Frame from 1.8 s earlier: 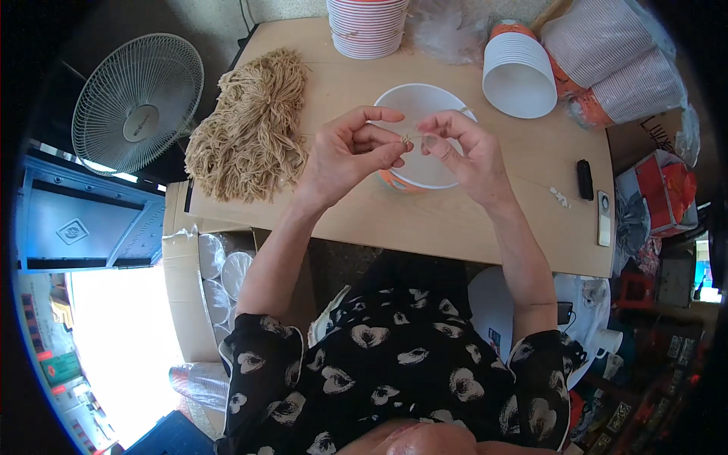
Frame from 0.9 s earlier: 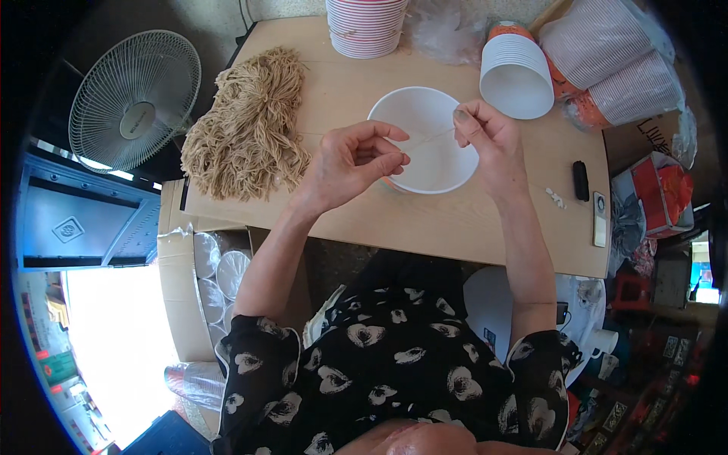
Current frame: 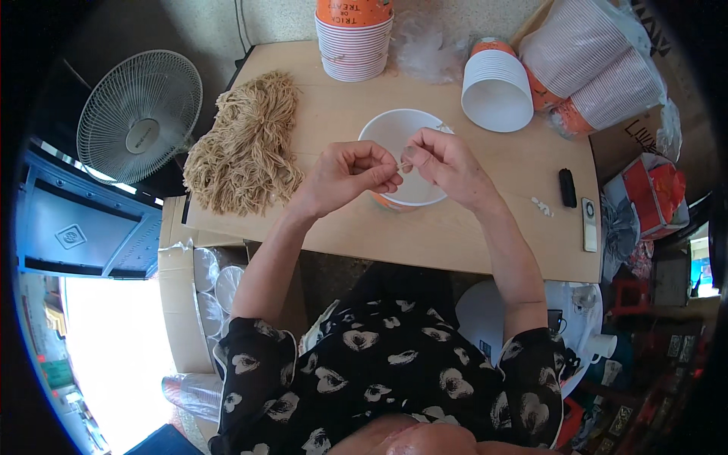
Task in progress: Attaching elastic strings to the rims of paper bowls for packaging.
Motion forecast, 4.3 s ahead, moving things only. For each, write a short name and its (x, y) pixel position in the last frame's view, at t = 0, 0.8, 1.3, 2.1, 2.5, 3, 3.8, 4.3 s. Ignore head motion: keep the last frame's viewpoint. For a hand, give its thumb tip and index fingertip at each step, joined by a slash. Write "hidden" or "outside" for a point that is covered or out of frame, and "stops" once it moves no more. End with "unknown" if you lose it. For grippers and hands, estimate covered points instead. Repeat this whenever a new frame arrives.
right hand: (407, 150)/(405, 159) (409, 157)/(406, 161) (418, 157)/(413, 163) (413, 164)/(404, 162) (411, 167)/(401, 159) (421, 162)/(416, 161) (415, 160)/(411, 157) (413, 158)/(410, 157)

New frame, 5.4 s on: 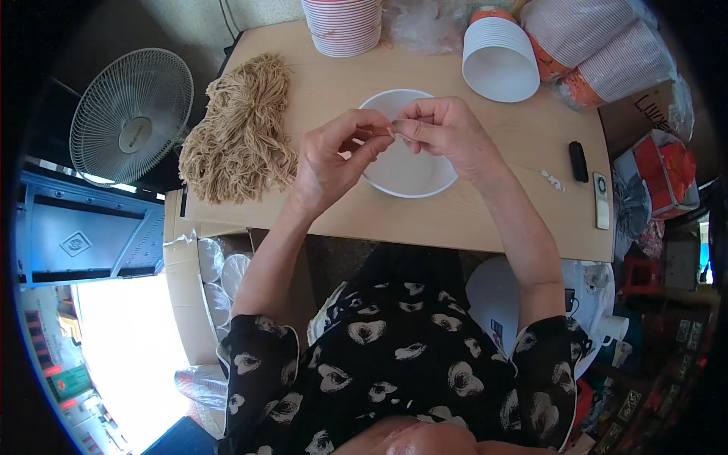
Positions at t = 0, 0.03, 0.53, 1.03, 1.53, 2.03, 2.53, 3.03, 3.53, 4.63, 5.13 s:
left hand: (386, 143)/(385, 130) (385, 142)/(385, 130) (382, 142)/(382, 138) (375, 140)/(382, 136) (380, 143)/(386, 140) (382, 138)/(386, 137) (382, 137)/(387, 137) (386, 140)/(391, 140) stops
right hand: (395, 126)/(396, 131) (395, 127)/(396, 133) (407, 109)/(399, 117) (415, 140)/(415, 130) (401, 147)/(402, 145) (399, 145)/(401, 145) (401, 148)/(406, 143) (399, 150)/(406, 148) (405, 141)/(403, 149) (419, 129)/(406, 137) (409, 151)/(406, 142)

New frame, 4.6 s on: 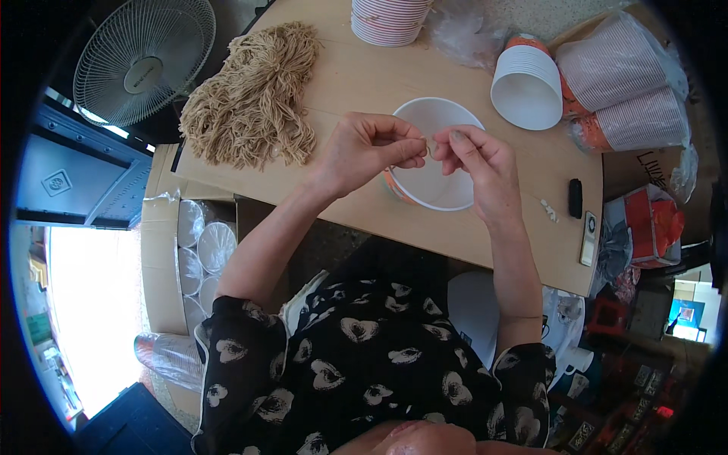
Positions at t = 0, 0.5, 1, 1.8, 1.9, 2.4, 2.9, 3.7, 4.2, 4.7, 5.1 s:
beige elastic string: (430, 146) (428, 145) (429, 148) (430, 148) (429, 148) (434, 160) (434, 158) (434, 160) (440, 153) stops
left hand: (418, 145)/(422, 143) (417, 141)/(423, 142) (419, 149)/(423, 145) (421, 151)/(425, 150) (422, 154)/(427, 152) (423, 162)/(430, 159) (425, 159)/(430, 159) (429, 162)/(427, 158) (427, 157)/(426, 152) stops
right hand: (454, 135)/(437, 139) (439, 154)/(436, 144) (436, 151)/(434, 149) (434, 153)/(436, 145) (434, 154)/(435, 145) (440, 158)/(438, 152) (440, 148)/(432, 143) (440, 163)/(440, 157) (455, 148)/(443, 149) (446, 156)/(444, 153) (460, 147)/(448, 146)

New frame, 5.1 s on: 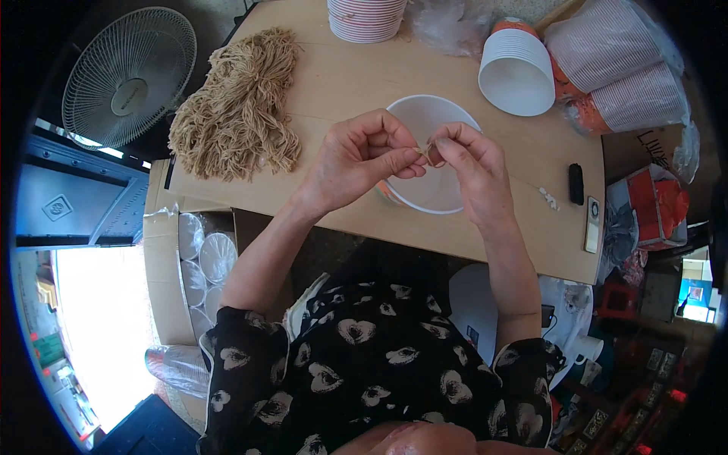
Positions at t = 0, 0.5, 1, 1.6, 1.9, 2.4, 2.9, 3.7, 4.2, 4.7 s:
orange paper bowl with white inside: (431, 155) (431, 155) (431, 155) (431, 155) (431, 155) (428, 162) (436, 179) (439, 198) (431, 182) (340, 76)
beige elastic string: (425, 152) (427, 154) (430, 151) (432, 143) (433, 133) (454, 139) (461, 137) (457, 181) (461, 122) (445, 110)
left hand: (409, 154)/(409, 148) (414, 155)/(410, 151) (415, 156)/(419, 147) (420, 153)/(426, 151) (415, 141)/(414, 142) (391, 158)/(390, 116) (405, 147)/(412, 125) (402, 184)/(404, 176) (324, 187)/(353, 162) (280, 96)/(287, 53)
right hand: (442, 142)/(430, 142) (439, 146)/(432, 148) (442, 142)/(436, 147) (439, 130)/(436, 133) (453, 145)/(447, 146) (524, 146)/(512, 150) (540, 151)/(531, 155) (473, 177)/(463, 149) (490, 157)/(485, 144) (468, 108)/(462, 94)

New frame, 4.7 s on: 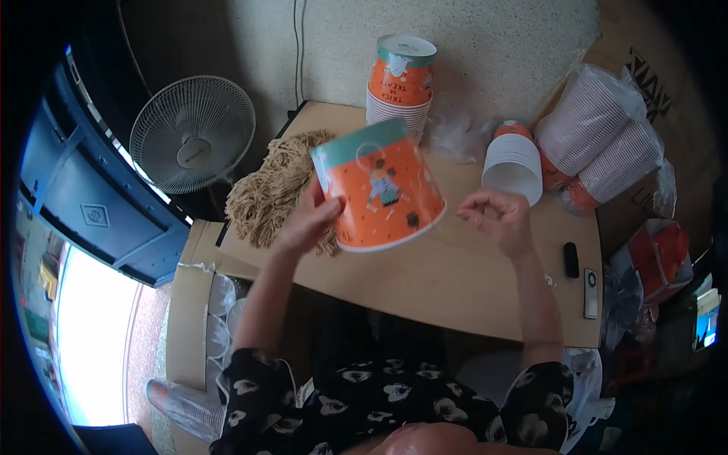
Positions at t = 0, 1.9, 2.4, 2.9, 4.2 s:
orange paper bowl with white inside: (378, 185) (402, 27) (366, 5) (411, 42) (413, 87)
left hand: (340, 198)/(341, 162) outside/(382, 2) outside (430, 13)/(399, 16) (487, 175)/(482, 165)
right hand: (466, 212)/(462, 202) (532, 228)/(534, 218) (518, 250)/(516, 243) (516, 250)/(513, 242) (531, 203)/(536, 208)

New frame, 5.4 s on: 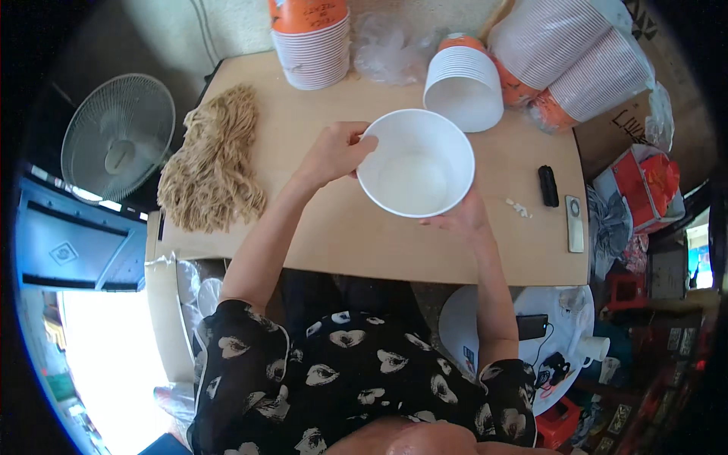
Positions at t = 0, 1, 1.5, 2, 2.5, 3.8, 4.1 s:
orange paper bowl with white inside: (415, 164) (333, 198) (331, 203) (349, 194) (363, 175) stops
beige elastic string: hidden hidden hidden hidden hidden (322, 278) (344, 277)
left hand: (374, 140)/(380, 140) (326, 165)/(333, 154) (325, 163)/(330, 153) (306, 154)/(329, 155) (255, 180)/(254, 172) (308, 276)/(308, 271) (354, 293)/(354, 287)
right hand: (438, 195)/(448, 157) (354, 251)/(384, 166) (353, 258)/(379, 174) (360, 252)/(397, 185) (367, 229)/(407, 181) (344, 276)/(334, 280) (362, 270)/(352, 270)

